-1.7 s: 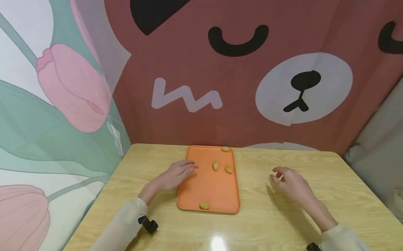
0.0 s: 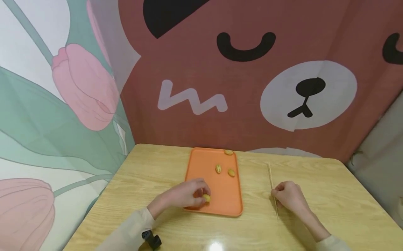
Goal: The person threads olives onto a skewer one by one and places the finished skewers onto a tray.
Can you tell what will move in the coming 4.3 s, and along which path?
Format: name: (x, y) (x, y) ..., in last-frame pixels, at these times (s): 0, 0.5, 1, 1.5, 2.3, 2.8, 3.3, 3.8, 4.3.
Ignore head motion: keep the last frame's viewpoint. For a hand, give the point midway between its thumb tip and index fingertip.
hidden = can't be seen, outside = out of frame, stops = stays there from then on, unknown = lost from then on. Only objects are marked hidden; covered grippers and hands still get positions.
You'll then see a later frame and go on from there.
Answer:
wooden skewer: (273, 190) (270, 169) (253, 158) (238, 159) (229, 166) stops
yellow-green olive: (207, 198) (203, 173) (197, 139) (195, 138) (199, 138) stops
left hand: (210, 199) (207, 175) (199, 138) (195, 135) (199, 136) stops
right hand: (275, 194) (273, 178) (264, 170) (252, 173) (245, 179) (244, 179) stops

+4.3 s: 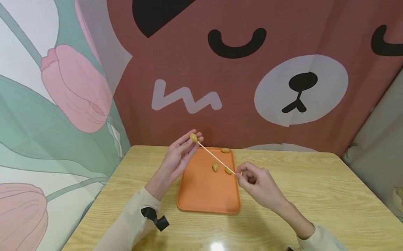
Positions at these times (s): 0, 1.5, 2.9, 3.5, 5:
wooden skewer: (224, 165) (221, 168) (212, 156) (213, 160) (246, 139)
yellow-green olive: (193, 137) (206, 149) (208, 153) (215, 163) (247, 141)
left hand: (196, 135) (209, 148) (209, 153) (217, 162) (218, 165)
right hand: (238, 177) (232, 180) (235, 175) (232, 180) (256, 159)

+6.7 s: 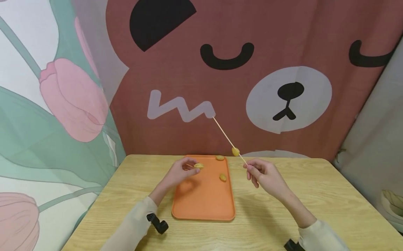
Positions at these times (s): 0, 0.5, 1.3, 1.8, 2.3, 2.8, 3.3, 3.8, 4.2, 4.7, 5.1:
wooden skewer: (234, 147) (227, 155) (215, 169) (211, 175) (210, 174) (209, 175) (209, 175) (209, 175) (209, 177) (208, 180) (206, 181)
yellow-green olive: (236, 151) (229, 157) (218, 172) (214, 177) (213, 177) (213, 177) (212, 177) (212, 178) (212, 180) (211, 183) (210, 183)
yellow-green olive: (198, 166) (191, 160) (179, 149) (176, 148) (174, 149) (174, 149) (174, 148) (174, 149) stops
left hand: (201, 167) (193, 158) (180, 146) (176, 146) (172, 147) (173, 147) (173, 146) (174, 146) (175, 147) stops
right hand: (246, 167) (241, 175) (233, 188) (230, 192) (230, 193) (229, 192) (229, 192) (229, 192) (228, 194) (226, 196) (224, 197)

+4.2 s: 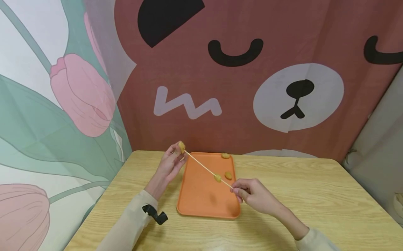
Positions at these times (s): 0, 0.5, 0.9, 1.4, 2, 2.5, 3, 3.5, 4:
yellow-green olive: (182, 146) (183, 147) (184, 147) (186, 146) (188, 148) (192, 150) (199, 153) (211, 167) (213, 163)
left hand: (181, 145) (183, 146) (183, 146) (186, 145) (189, 146) (194, 150) (199, 154) (211, 165) (215, 163)
right hand: (233, 193) (231, 195) (230, 195) (227, 200) (229, 192) (229, 192) (226, 191) (227, 188) (230, 185)

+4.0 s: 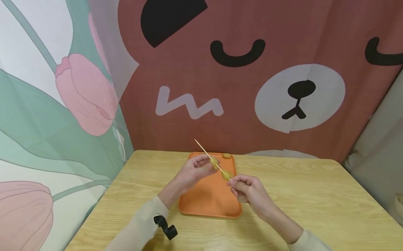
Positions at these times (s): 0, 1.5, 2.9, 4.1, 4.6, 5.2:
wooden skewer: (221, 169) (227, 163) (262, 162) (251, 159) (244, 162) (234, 173)
yellow-green olive: (225, 175) (228, 165) (265, 165) (252, 162) (247, 165) (237, 176)
yellow-green olive: (214, 162) (219, 158) (257, 157) (244, 153) (238, 158) (227, 169)
yellow-green olive: (229, 176) (229, 176) (230, 175) (212, 154) (207, 153) (203, 146)
left hand: (217, 163) (215, 152) (233, 176) (213, 153) (209, 151) (204, 144)
right hand: (231, 185) (240, 181) (275, 181) (263, 177) (258, 181) (250, 189)

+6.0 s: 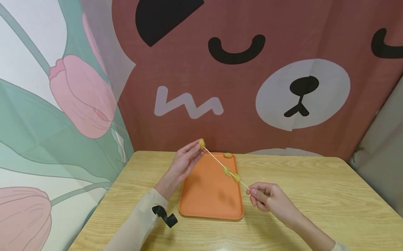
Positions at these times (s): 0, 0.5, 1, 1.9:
yellow-green olive: (202, 144) (204, 146) (210, 153) (222, 162)
left hand: (202, 143) (205, 146) (212, 154) (222, 162)

